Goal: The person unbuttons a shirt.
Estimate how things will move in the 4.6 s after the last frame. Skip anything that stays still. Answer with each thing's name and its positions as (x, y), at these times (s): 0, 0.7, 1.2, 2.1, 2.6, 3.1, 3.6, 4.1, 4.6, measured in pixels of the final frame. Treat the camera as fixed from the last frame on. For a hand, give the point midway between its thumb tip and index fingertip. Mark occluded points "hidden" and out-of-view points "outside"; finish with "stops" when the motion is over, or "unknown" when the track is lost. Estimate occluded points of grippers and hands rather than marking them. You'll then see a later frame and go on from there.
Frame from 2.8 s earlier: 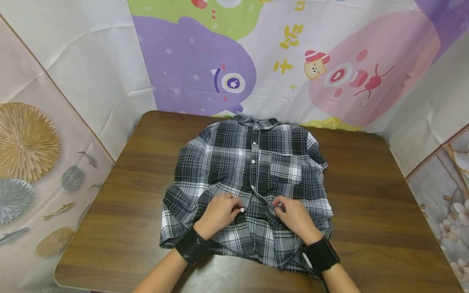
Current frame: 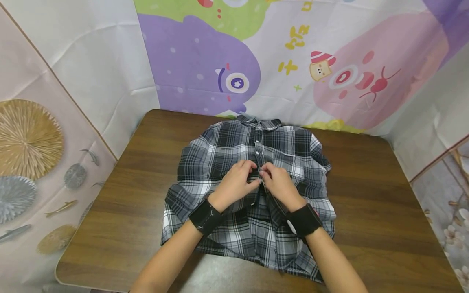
left hand: (255, 173) (255, 172) (254, 172) (254, 173) (253, 173) (252, 174) (247, 174) (244, 178) (239, 185)
right hand: (258, 171) (257, 169) (257, 169) (258, 169) (259, 169) (261, 170) (268, 172) (273, 178) (277, 190)

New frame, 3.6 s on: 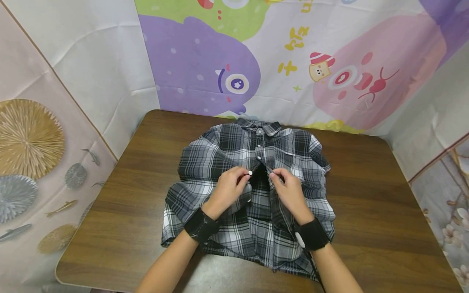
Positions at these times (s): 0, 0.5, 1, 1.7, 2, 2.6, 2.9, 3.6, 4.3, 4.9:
left hand: (247, 174) (243, 178) (238, 185) (235, 192) (235, 194) (235, 195) (235, 195) (235, 195) (239, 193) (252, 167)
right hand: (267, 173) (273, 179) (276, 190) (273, 199) (273, 199) (270, 180) (260, 173) (255, 175) (257, 168) (260, 159)

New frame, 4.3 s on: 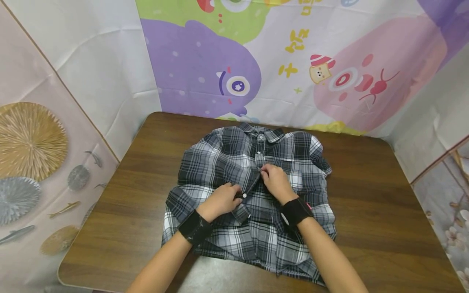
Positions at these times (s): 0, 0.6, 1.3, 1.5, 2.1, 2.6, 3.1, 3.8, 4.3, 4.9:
left hand: (239, 195) (253, 169) (257, 161) (257, 161) (258, 163) (257, 166) (256, 167) (251, 170) (246, 177) (243, 184)
right hand: (258, 169) (261, 161) (262, 157) (262, 158) (262, 160) (261, 162) (261, 164) (267, 168) (271, 179) (270, 188)

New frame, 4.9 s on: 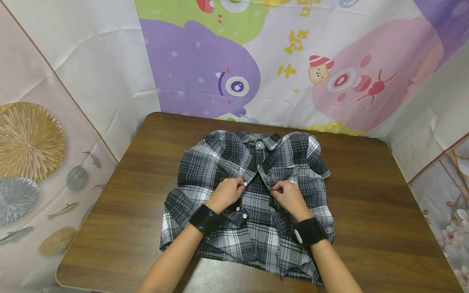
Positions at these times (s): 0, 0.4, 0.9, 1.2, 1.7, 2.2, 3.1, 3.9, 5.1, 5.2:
left hand: (241, 185) (242, 186) (242, 187) (243, 187) (243, 188) (243, 188) (240, 187) (250, 178) stops
right hand: (269, 189) (267, 187) (261, 173) (252, 166) (251, 169) (255, 167) (254, 161) (255, 173) stops

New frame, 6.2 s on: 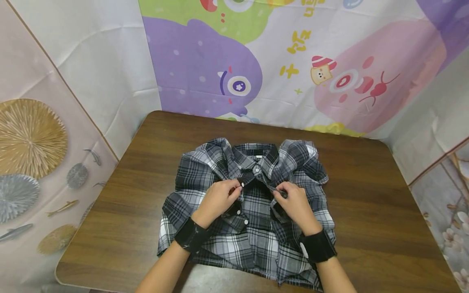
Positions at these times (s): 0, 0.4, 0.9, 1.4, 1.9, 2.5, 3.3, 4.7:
left hand: (237, 188) (234, 196) (235, 198) (235, 198) (235, 198) (234, 198) (243, 180) (250, 172)
right hand: (271, 190) (272, 197) (267, 184) (251, 181) (254, 177) (255, 173) (255, 168) (258, 166)

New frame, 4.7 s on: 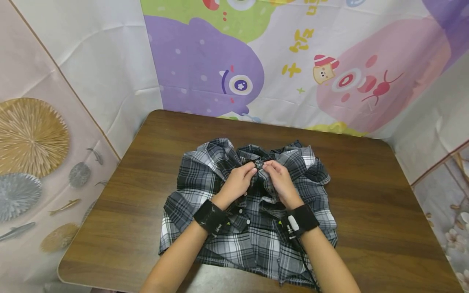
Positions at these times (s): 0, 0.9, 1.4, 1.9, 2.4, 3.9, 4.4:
left hand: (251, 171) (254, 172) (251, 172) (252, 174) (255, 174) (242, 185) (239, 194)
right hand: (259, 166) (260, 168) (258, 165) (258, 169) (262, 171) (259, 176) (253, 185)

